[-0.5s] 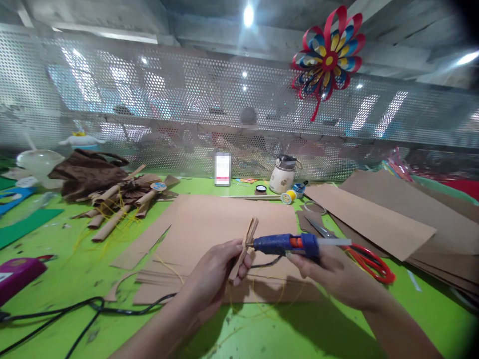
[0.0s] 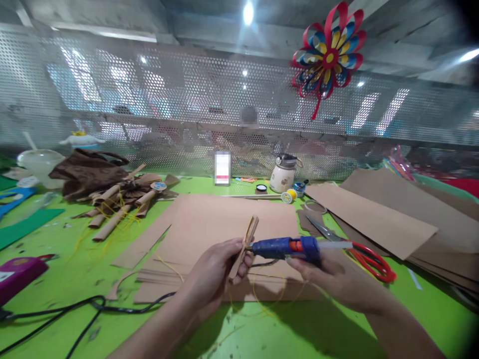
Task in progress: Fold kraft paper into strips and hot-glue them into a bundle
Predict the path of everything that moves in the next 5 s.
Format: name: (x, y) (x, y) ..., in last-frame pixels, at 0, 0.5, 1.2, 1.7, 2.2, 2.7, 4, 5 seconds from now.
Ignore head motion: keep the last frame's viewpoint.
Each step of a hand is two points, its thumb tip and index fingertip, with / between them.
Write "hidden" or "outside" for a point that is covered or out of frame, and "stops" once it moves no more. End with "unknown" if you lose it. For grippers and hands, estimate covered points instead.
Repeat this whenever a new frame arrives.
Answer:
blue hot glue gun: (289, 248) (289, 249) (291, 244) (299, 225) (274, 213) (258, 216) stops
folded kraft paper bundle: (245, 246) (245, 246) (245, 245) (245, 246) (245, 243) (240, 239) (247, 243) (248, 257)
left hand: (245, 243)/(252, 256) (246, 242)/(252, 254) (245, 242)/(252, 257) (246, 243)/(254, 256) (246, 241)/(252, 250) (244, 238)/(248, 243) (255, 242)/(256, 252) (260, 250)/(256, 256)
right hand: (295, 264)/(291, 268) (293, 266)/(288, 270) (297, 261)/(297, 268) (299, 237)/(301, 252) (273, 221)/(274, 214) (256, 225)/(249, 226) (251, 233)/(254, 242) (257, 229)/(258, 240)

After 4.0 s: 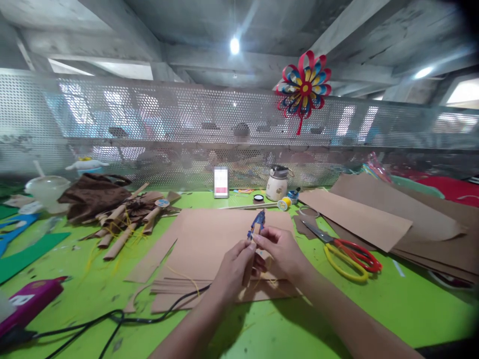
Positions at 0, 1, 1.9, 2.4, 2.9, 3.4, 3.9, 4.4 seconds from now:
folded kraft paper bundle: (252, 245) (254, 258) (252, 261) (255, 261) (252, 256) (255, 254) (255, 250) (252, 248)
left hand: (259, 243)/(260, 253) (264, 249)/(261, 257) (262, 247)/(261, 255) (264, 252)/(264, 252) (262, 249)/(261, 254) (258, 247)/(266, 249) (261, 251)/(263, 248) (257, 251)/(260, 249)

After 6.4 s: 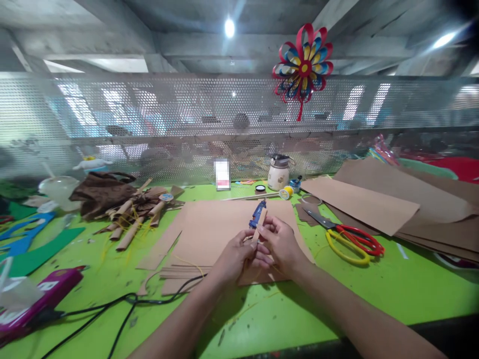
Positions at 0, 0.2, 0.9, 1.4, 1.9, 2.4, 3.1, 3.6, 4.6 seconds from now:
left hand: (264, 243)/(261, 234) (264, 238)/(262, 238) (259, 236)/(255, 243) (259, 236)/(256, 245) (260, 236)/(256, 243) (259, 236)/(258, 245) (258, 232)/(255, 243) (259, 235)/(256, 243) (245, 232)/(252, 235)
right hand: (258, 226)/(261, 225) (256, 227)/(259, 225) (254, 228)/(257, 226) (259, 222)/(257, 230) (265, 215)/(262, 231) (255, 225)/(260, 237) (254, 229)/(256, 240) (259, 223)/(260, 232) (250, 237)/(252, 238)

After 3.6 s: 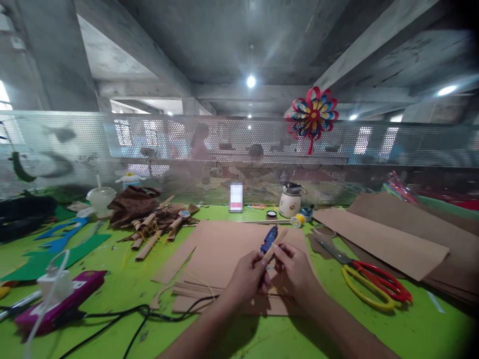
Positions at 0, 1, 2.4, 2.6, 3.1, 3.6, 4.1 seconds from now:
folded kraft paper bundle: (270, 251) (268, 254) (265, 265) (264, 266) (261, 255) (262, 257) (269, 262)
left hand: (273, 256)/(269, 266) (261, 252)/(266, 256) (268, 275)/(270, 273) (270, 272)/(272, 274) (265, 260)/(262, 267) (266, 260)/(264, 272) (272, 267)/(269, 273)
right hand: (273, 244)/(274, 255) (265, 257)/(266, 259) (271, 268)/(264, 260) (274, 264)/(267, 259) (279, 255)/(284, 264) (302, 230)/(304, 240) (293, 235)/(305, 241)

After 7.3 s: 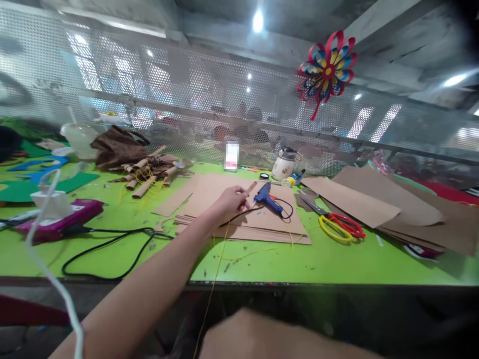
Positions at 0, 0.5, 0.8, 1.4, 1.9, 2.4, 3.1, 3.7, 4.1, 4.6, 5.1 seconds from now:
folded kraft paper bundle: (247, 192) (257, 189) (269, 197) (270, 204) (272, 208) (268, 205) (266, 212) (264, 212) (267, 210) (261, 204) (265, 211)
yellow string: (220, 262) (219, 250) (219, 248) (222, 248) (228, 253) (231, 249) (223, 248) (223, 252) (224, 250) (221, 235) (222, 240)
left hand: (251, 195)/(248, 196) (256, 195)/(258, 193) (268, 200)/(270, 202) (269, 205)/(271, 209) (269, 214)/(269, 216) (265, 217)/(264, 204) (265, 215)/(260, 221) (266, 215)/(259, 221) (274, 210)/(264, 217) (264, 208)/(260, 215) (263, 214)/(261, 218)
right hand: outside (275, 196)/(271, 201) (291, 196)/(286, 203) (294, 202)/(286, 200) (279, 210)/(275, 209) (281, 206)/(277, 205) (271, 211)/(262, 213) (281, 193)/(278, 198) (292, 198)/(298, 207) (286, 195)/(294, 209) (268, 193)/(272, 196)

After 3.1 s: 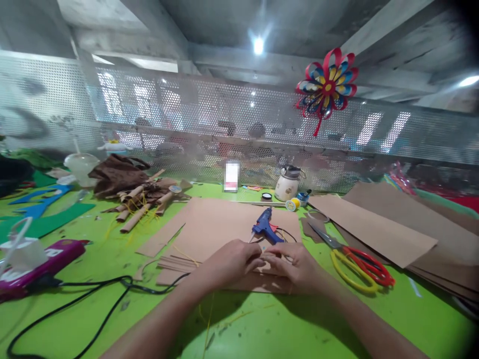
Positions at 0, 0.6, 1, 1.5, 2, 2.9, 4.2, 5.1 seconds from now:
blue hot glue gun: (265, 225) (265, 225) (265, 225) (265, 225) (263, 223) (298, 203) (306, 225) (312, 232)
folded kraft paper bundle: (265, 256) (263, 256) (264, 260) (258, 250) (263, 258) (246, 233) (245, 228) (247, 229)
yellow string: (210, 314) (212, 313) (212, 313) (208, 294) (208, 303) (202, 283) (204, 274) (206, 274)
left hand: (264, 262)/(258, 266) (265, 262)/(258, 266) (273, 262)/(261, 268) (260, 257)/(258, 262) (260, 263)/(258, 268) (245, 239)/(246, 240) (244, 235)/(252, 226) (248, 238)/(254, 227)
right hand: (270, 259)/(260, 259) (284, 228)/(281, 233) (297, 234)/(305, 245) (289, 236)/(300, 252) (270, 227)/(275, 228) (304, 209)/(291, 217) (315, 237)/(308, 246) (322, 248)/(308, 248)

